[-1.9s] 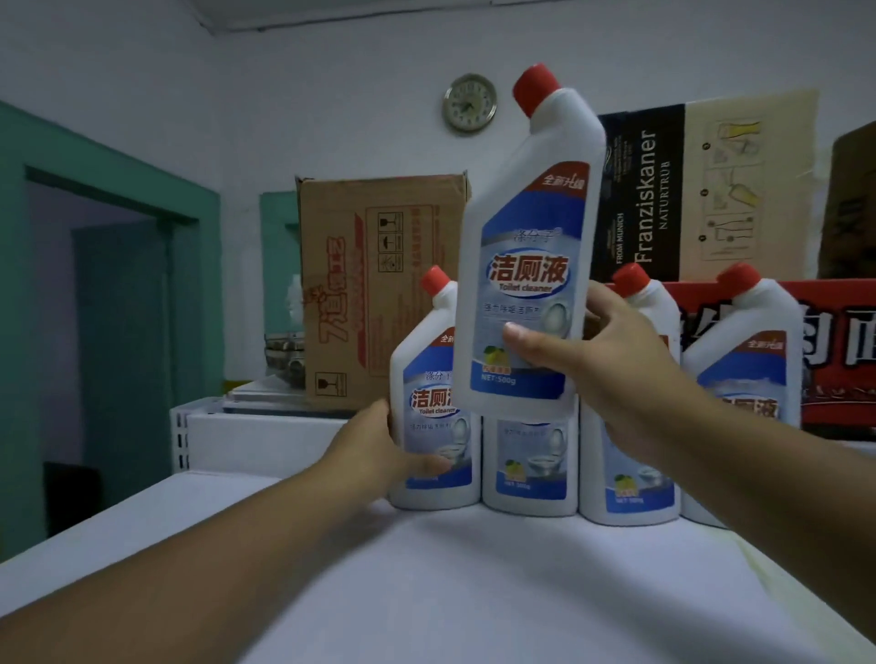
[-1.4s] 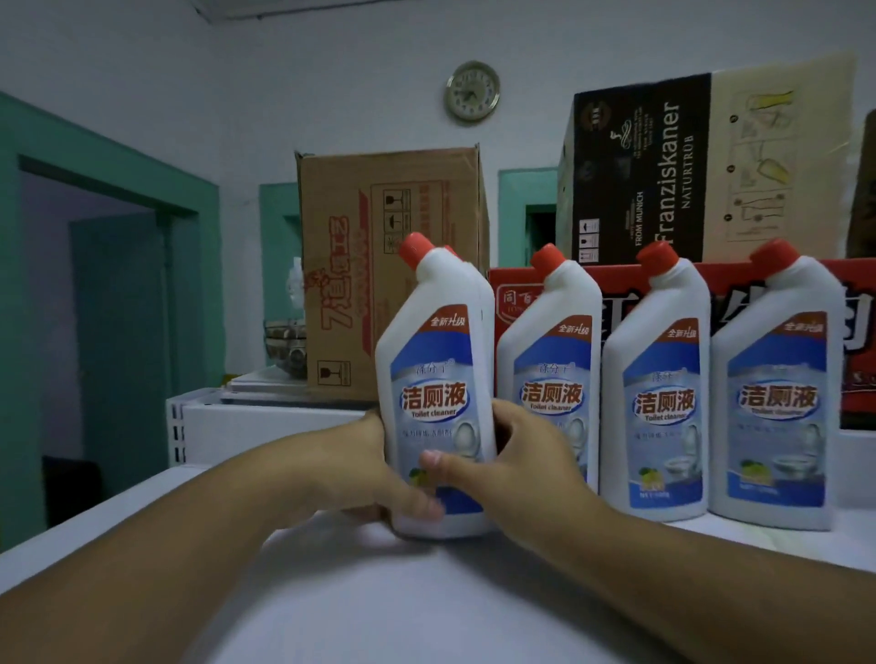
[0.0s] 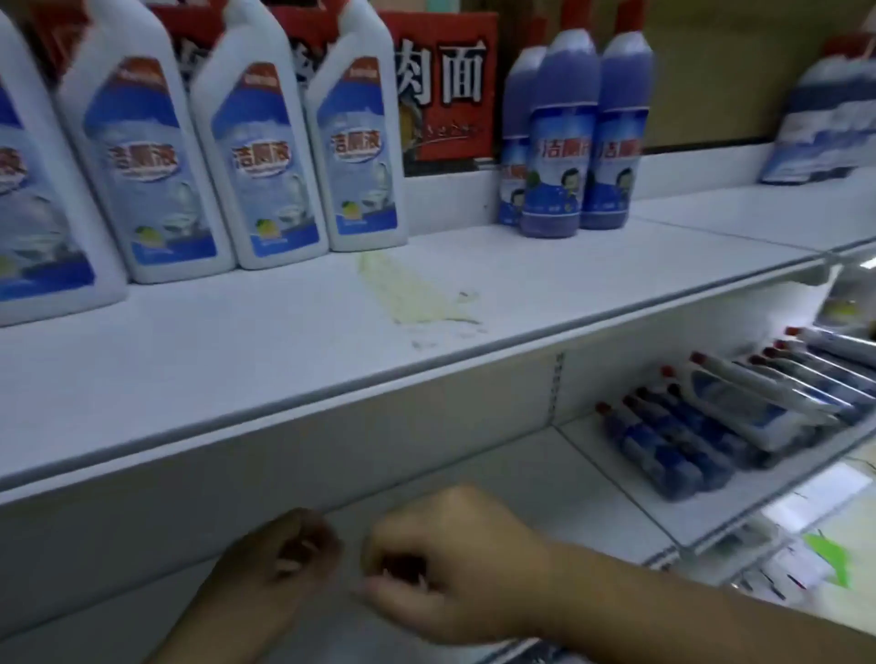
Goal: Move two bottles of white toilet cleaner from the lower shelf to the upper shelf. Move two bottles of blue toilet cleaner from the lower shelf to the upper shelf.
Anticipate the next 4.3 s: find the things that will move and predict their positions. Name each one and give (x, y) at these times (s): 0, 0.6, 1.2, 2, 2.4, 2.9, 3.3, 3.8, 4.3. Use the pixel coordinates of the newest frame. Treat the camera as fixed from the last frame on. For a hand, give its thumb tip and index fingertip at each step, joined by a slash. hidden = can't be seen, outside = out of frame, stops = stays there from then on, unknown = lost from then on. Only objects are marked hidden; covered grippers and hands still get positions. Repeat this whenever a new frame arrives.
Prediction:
blue toilet cleaner bottle with white label: hidden (819, 390) (819, 390) (819, 390) (819, 390) (819, 390) (826, 391) (820, 387) outside
blue toilet cleaner bottle with white label: hidden (840, 381) (840, 381) (840, 381) (840, 381) (840, 381) (865, 377) outside outside
left hand: (355, 532)/(360, 552) (766, 587)/(732, 548) outside outside outside (860, 386)/(824, 384) (857, 392)/(838, 387) outside/(828, 390) outside
right hand: (353, 546)/(370, 557) (870, 640)/outside outside outside outside (874, 390)/(873, 403) outside outside outside

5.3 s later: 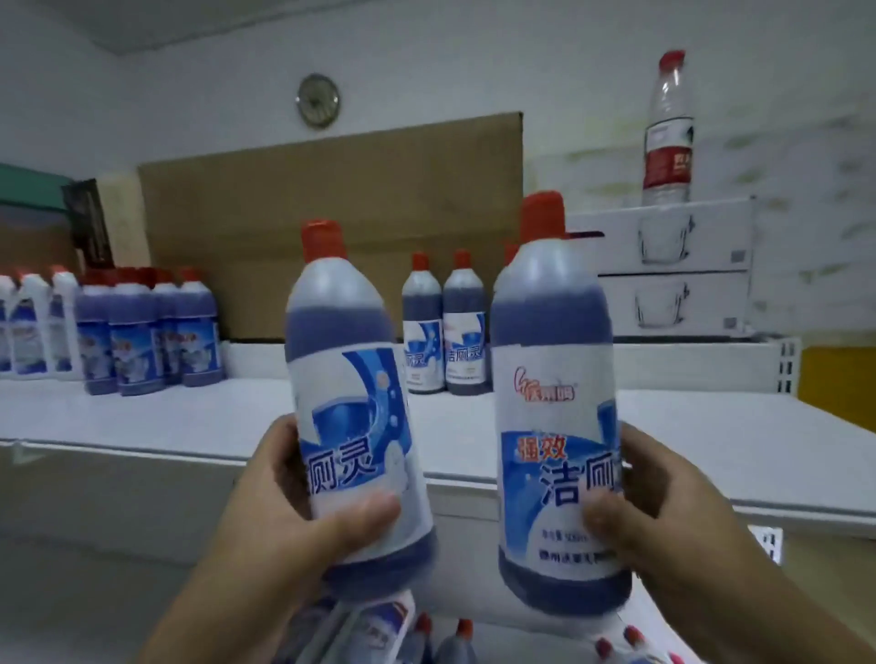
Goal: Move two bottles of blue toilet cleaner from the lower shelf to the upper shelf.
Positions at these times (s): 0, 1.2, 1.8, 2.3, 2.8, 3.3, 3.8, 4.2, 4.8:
blue toilet cleaner bottle with white label: (353, 418) (407, 331) (409, 332) (409, 343) (407, 394) stops
blue toilet cleaner bottle with white label: (554, 411) (468, 331) (468, 333) (464, 345) (456, 327) stops
left hand: (424, 585)/(376, 430) (425, 380)/(407, 338) (410, 399)/(409, 344) (407, 419)/(403, 356) (340, 521)/(354, 524) outside outside outside outside
right hand: (639, 623)/(532, 438) (444, 361)/(461, 334) (449, 392)/(464, 358) (451, 390)/(463, 374) (415, 531)/(423, 554) outside outside outside outside

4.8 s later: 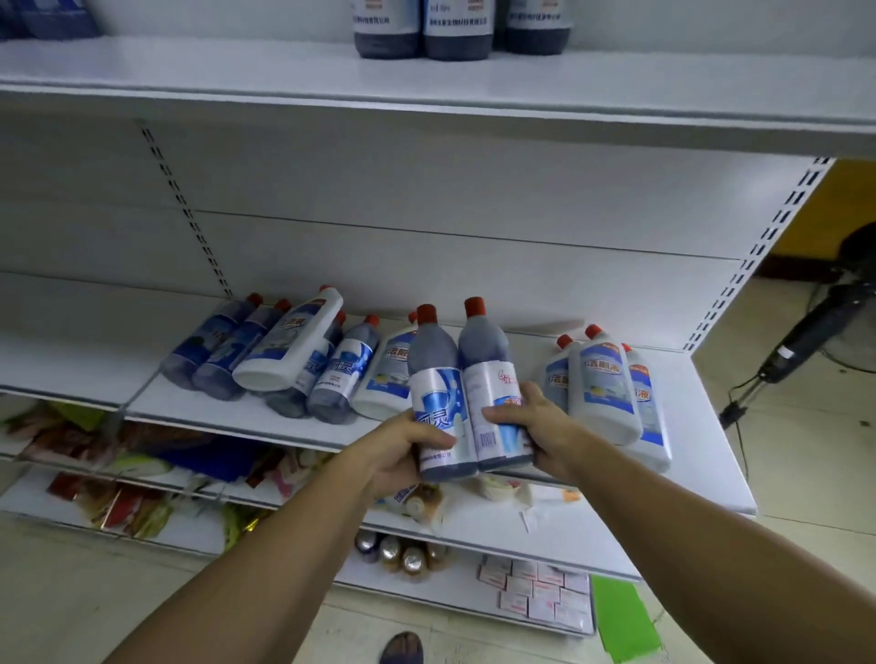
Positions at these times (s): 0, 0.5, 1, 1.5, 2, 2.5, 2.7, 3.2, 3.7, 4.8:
blue toilet cleaner bottle with white label: (438, 394) (380, 459) (171, 207) outside outside outside outside outside outside (360, 34)
blue toilet cleaner bottle with white label: (491, 386) (463, 431) (473, 183) hidden outside outside outside outside outside outside
left hand: (462, 455)/(464, 417) (415, 521)/(414, 455) (286, 455)/(297, 267) outside outside outside outside outside outside (262, 155)/(278, 195)
right hand: (476, 411)/(491, 390) (453, 464)/(452, 383) (447, 422)/(407, 162) outside outside outside outside (517, 10)/outside (508, 2)/outside (415, 206)/(436, 238)

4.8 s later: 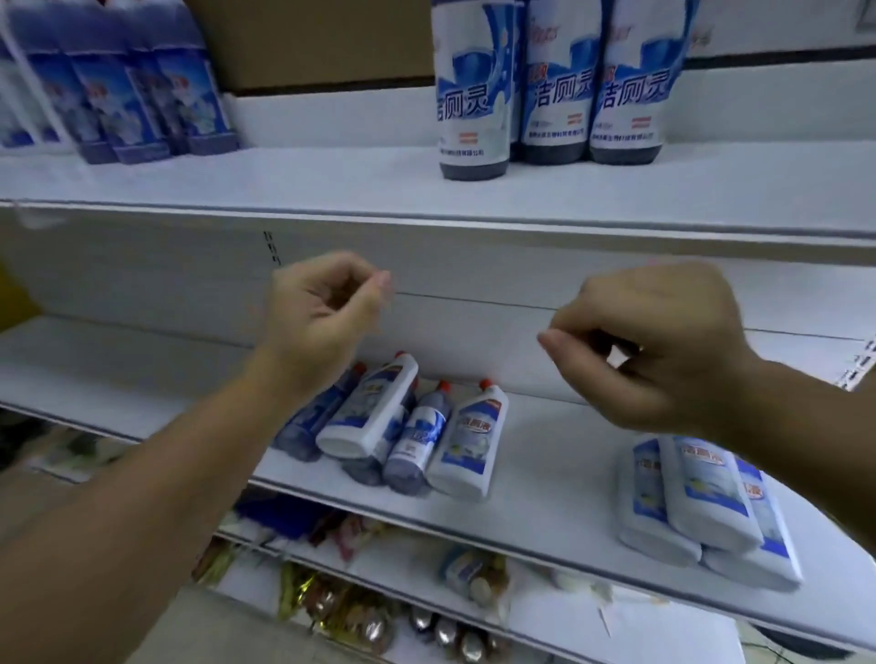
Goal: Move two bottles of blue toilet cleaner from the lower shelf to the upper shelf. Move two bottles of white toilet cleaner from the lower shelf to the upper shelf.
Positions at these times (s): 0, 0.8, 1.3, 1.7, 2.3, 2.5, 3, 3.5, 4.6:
white angled-neck toilet cleaner bottle: (370, 407) (374, 406) (400, 406) (381, 393) outside outside outside outside outside
white angled-neck toilet cleaner bottle: (471, 442) (462, 436) (475, 436) (477, 405) (117, 465) outside outside outside outside
left hand: (391, 267)/(400, 300) (377, 415)/(352, 397) (416, 426)/(399, 412) (399, 418)/(382, 396) outside outside outside outside outside
right hand: (540, 321)/(553, 345) (448, 445)/(466, 450) (462, 446)/(478, 449) (468, 421)/(483, 418) (124, 519)/(168, 454) outside outside outside outside

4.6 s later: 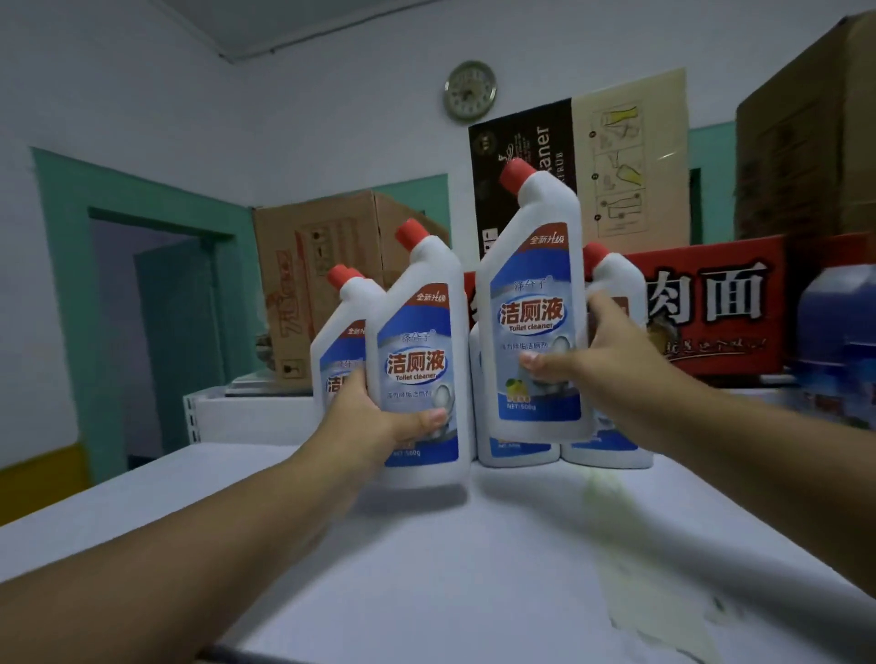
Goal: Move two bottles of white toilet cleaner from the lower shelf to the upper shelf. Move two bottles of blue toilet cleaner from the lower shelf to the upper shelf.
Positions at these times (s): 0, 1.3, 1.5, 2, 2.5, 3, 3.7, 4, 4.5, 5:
white angled-neck toilet cleaner bottle: (418, 363) (430, 363) (431, 362) (423, 360) (373, 423) hidden hidden hidden hidden hidden
white angled-neck toilet cleaner bottle: (532, 315) (522, 374) (519, 373) (520, 374) (448, 421) hidden hidden hidden hidden hidden
left hand: (461, 411)/(421, 367) (457, 484)/(457, 371) (457, 481)/(464, 376) (470, 455)/(473, 373) outside unknown
right hand: (512, 358)/(537, 309) (523, 455)/(551, 431) (523, 453)/(553, 434) (527, 454)/(553, 440) outside unknown

